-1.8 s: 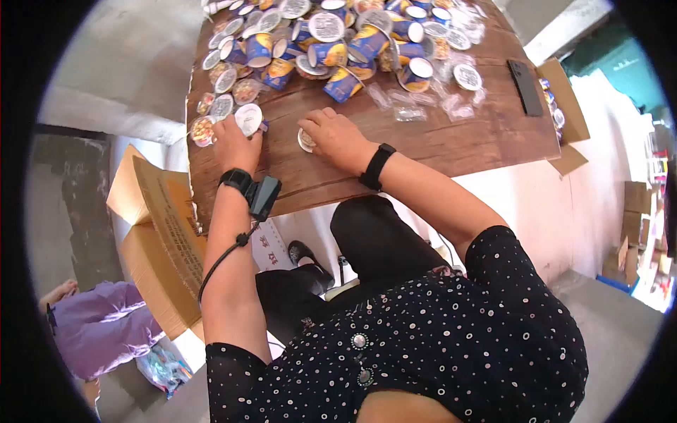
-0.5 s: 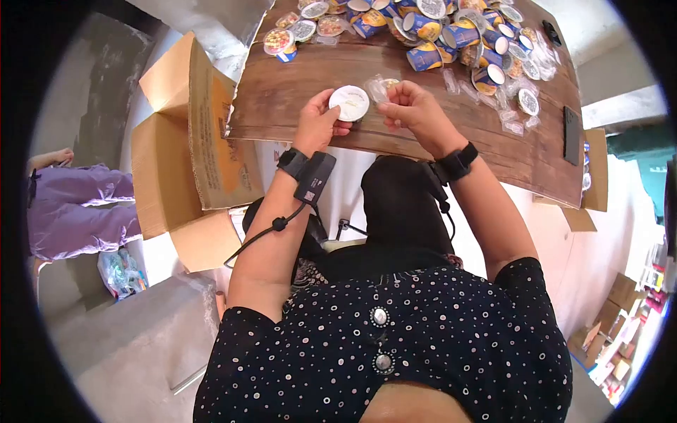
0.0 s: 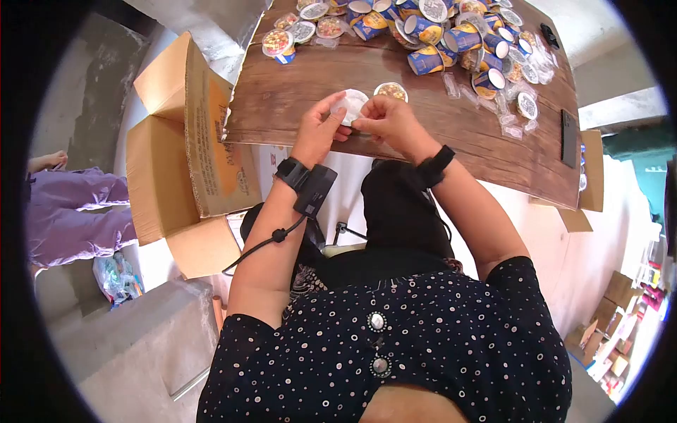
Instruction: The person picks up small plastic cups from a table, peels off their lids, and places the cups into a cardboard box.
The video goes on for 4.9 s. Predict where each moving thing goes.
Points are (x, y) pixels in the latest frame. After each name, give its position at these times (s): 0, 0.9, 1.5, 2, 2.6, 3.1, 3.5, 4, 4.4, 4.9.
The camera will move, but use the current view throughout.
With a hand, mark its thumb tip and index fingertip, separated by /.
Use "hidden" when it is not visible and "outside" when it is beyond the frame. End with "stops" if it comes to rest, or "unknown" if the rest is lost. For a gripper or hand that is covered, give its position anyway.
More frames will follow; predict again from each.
blue cup with white sealed top: (350, 107) (355, 109) (355, 109) (355, 109) (355, 109) (330, 117) (340, 128) (342, 117) (357, 101) (369, 108)
clear lid filled with cereal: (390, 95) (396, 96) (396, 128) (382, 139) (389, 94) (333, 99) (340, 106) (380, 84) (403, 77) (383, 90)
small spoon in clear wrapper: (354, 108) (373, 102) (382, 121) (376, 131) (380, 87) (378, 95) (376, 100) (375, 106) (392, 95) (383, 104)
left hand: (345, 110)/(345, 97) (359, 99)/(364, 100) (367, 113)/(373, 104) (376, 124)/(379, 111) (319, 105)/(318, 92) (327, 88)/(340, 82) (320, 93)/(334, 91) (357, 119)/(334, 100) (369, 106)/(347, 77) (377, 107)/(380, 86)
right hand: (355, 123)/(363, 121) (422, 80)/(384, 82) (392, 123)/(377, 112) (376, 138)/(369, 122) (382, 102)/(390, 78) (346, 112)/(332, 90) (346, 118)/(332, 91) (377, 88)/(378, 75) (398, 80)/(397, 69) (388, 87)/(372, 80)

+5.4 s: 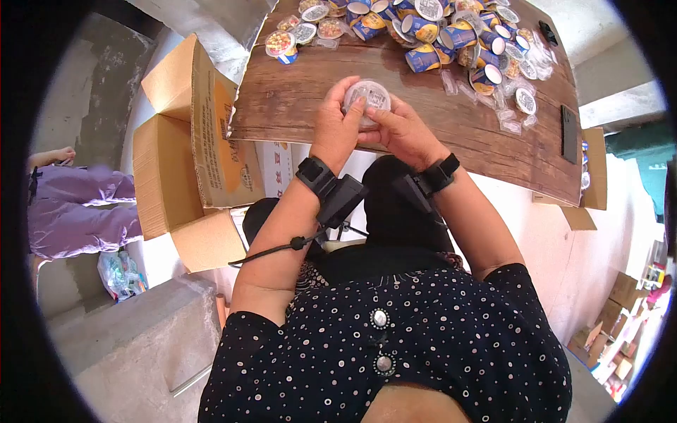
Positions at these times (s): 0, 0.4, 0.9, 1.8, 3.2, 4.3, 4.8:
blue cup with white sealed top: (357, 95) (357, 95) (338, 106) (343, 98) (320, 122) (147, 257) (152, 220)
clear lid filled with cereal: (366, 103) (364, 110) (341, 93) (348, 92) (321, 101) (160, 238) (151, 221)
left hand: (361, 97)/(357, 83) (362, 101)/(363, 90) (323, 90)/(329, 84) (330, 88)/(340, 90) (299, 94)/(314, 89) (162, 228)/(177, 201) (150, 221)/(161, 211)
right hand: (372, 105)/(359, 94) (367, 111)/(355, 105) (359, 102)/(347, 77) (358, 98)/(358, 78) (354, 88)/(333, 90) (178, 211)/(182, 197) (213, 243)/(204, 233)

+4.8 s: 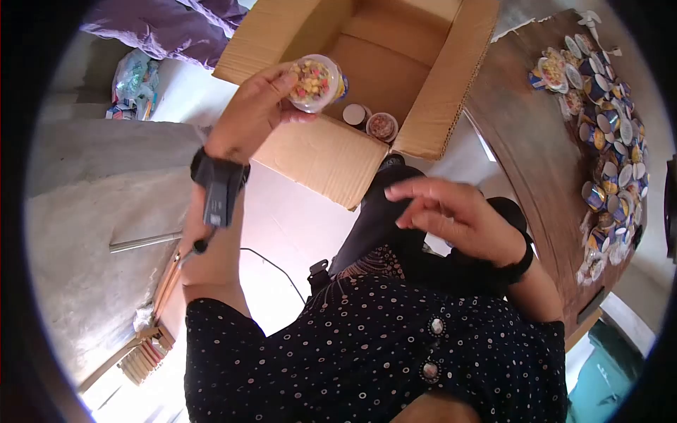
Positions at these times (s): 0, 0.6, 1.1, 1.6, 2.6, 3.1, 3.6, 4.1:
blue cup with white sealed top: (324, 86) (332, 101) (332, 104) (334, 105) (334, 105) (334, 105) hidden hidden
clear lid filled with cereal: (312, 82) (330, 100) (331, 103) (333, 103) (333, 103) (333, 103) hidden hidden
small spoon in clear wrapper: (564, 107) (564, 107) (564, 107) (564, 107) (564, 107) (564, 104) (560, 132) (563, 151)
left hand: (292, 73)/(312, 73) (324, 99)/(334, 94) (323, 103)/(335, 101) (324, 106)/(334, 101) (528, 218)/(544, 198) (555, 116)/(548, 91) (533, 123)/(529, 103) (532, 139)/(531, 120)
right hand: (420, 219)/(404, 188) (430, 204)/(422, 186) (436, 195)/(423, 176) (440, 189)/(428, 171) (568, 138)/(570, 129) (568, 113)/(574, 110) (563, 141)/(563, 143) (586, 124)/(591, 117)

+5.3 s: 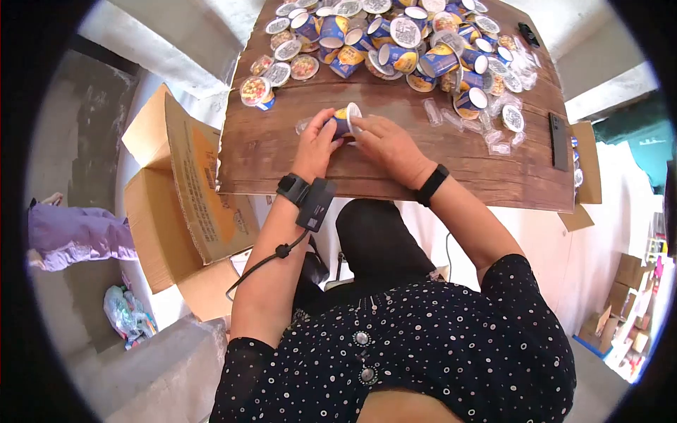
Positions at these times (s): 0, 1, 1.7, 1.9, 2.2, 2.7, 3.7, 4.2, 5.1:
blue cup with white sealed top: (344, 122) (334, 153) (323, 155) (321, 156) (316, 157) (327, 157) (337, 155) stops
clear lid filled with cereal: (513, 118) (513, 118) (513, 118) (513, 118) (513, 118) (519, 109) (334, 147) (332, 151) (332, 155)
left hand: (331, 120)/(334, 109) (320, 148)/(330, 138) (309, 149)/(317, 140) (309, 151)/(317, 143) (305, 152)/(315, 143) (317, 155)/(323, 146) (309, 149)/(319, 141) (309, 152)/(322, 143) (312, 159)/(325, 151)
right hand: (366, 143)/(365, 134) (339, 150)/(339, 141) (475, 101)/(479, 94) (464, 113)/(464, 106) (452, 123)/(452, 113) (523, 111)/(524, 109) (345, 130)/(342, 139) (344, 138)/(345, 141) (344, 141)/(344, 143)

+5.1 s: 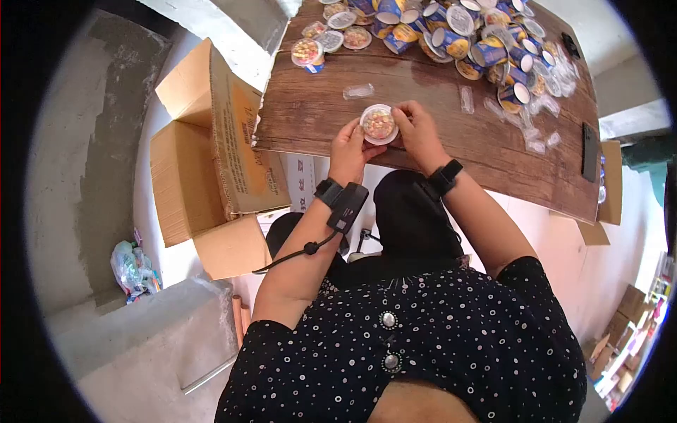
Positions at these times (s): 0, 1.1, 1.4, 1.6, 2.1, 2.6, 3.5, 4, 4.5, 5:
blue cup with white sealed top: (379, 129) (375, 124) (375, 125) (375, 123) (366, 124) (371, 121) (196, 221) (184, 211) (207, 197) hidden
clear lid filled with cereal: (379, 124) (375, 115) (374, 115) (374, 116) (366, 118) (372, 117) (190, 220) (183, 210) (207, 197) hidden
left hand: (360, 123)/(374, 118) (355, 111)/(366, 109) (356, 109)/(367, 104) (354, 108)/(367, 104) (376, 138)/(358, 108) (367, 135)/(353, 112) (166, 226)/(189, 195) (178, 202)/(182, 202) (210, 188)/(213, 195) (224, 192)/(219, 193)
right hand: (395, 111)/(393, 113) (392, 106)/(388, 109) (392, 107)/(388, 105) (392, 108)/(387, 106) (374, 122)/(369, 93) (371, 131)/(369, 94) (323, 205)/(305, 170) (341, 216)/(329, 204) (336, 212)/(326, 202) (337, 209)/(326, 199)

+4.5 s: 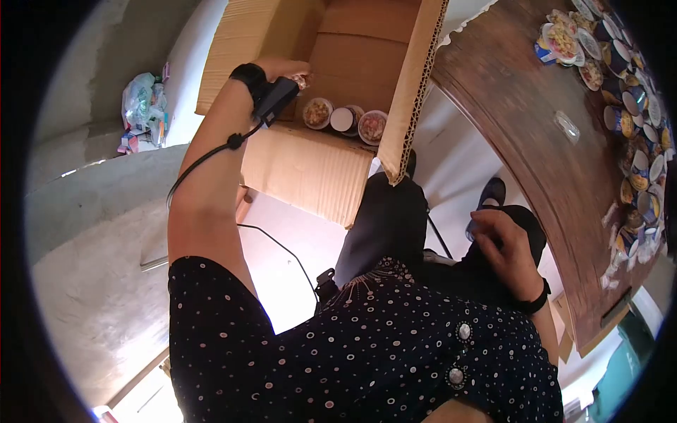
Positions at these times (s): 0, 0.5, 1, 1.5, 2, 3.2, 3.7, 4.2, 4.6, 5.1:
left hand: (311, 71)/(308, 81) (319, 82)/(307, 77) (308, 86)/(302, 78) (304, 102)/(303, 92) (306, 98)/(307, 93) (294, 105)/(307, 101) (320, 100)/(323, 91) (335, 79)/(340, 74) (302, 33)/(308, 21) (521, 287)/(549, 263)
right hand: (480, 238)/(480, 220) (484, 237)/(483, 218) (494, 238)/(485, 228) (493, 237)/(486, 225) (492, 237)/(486, 226) (491, 236)/(487, 228) (492, 237)/(487, 228) (496, 250)/(492, 241) (495, 255)/(491, 246) (582, 285)/(587, 276)

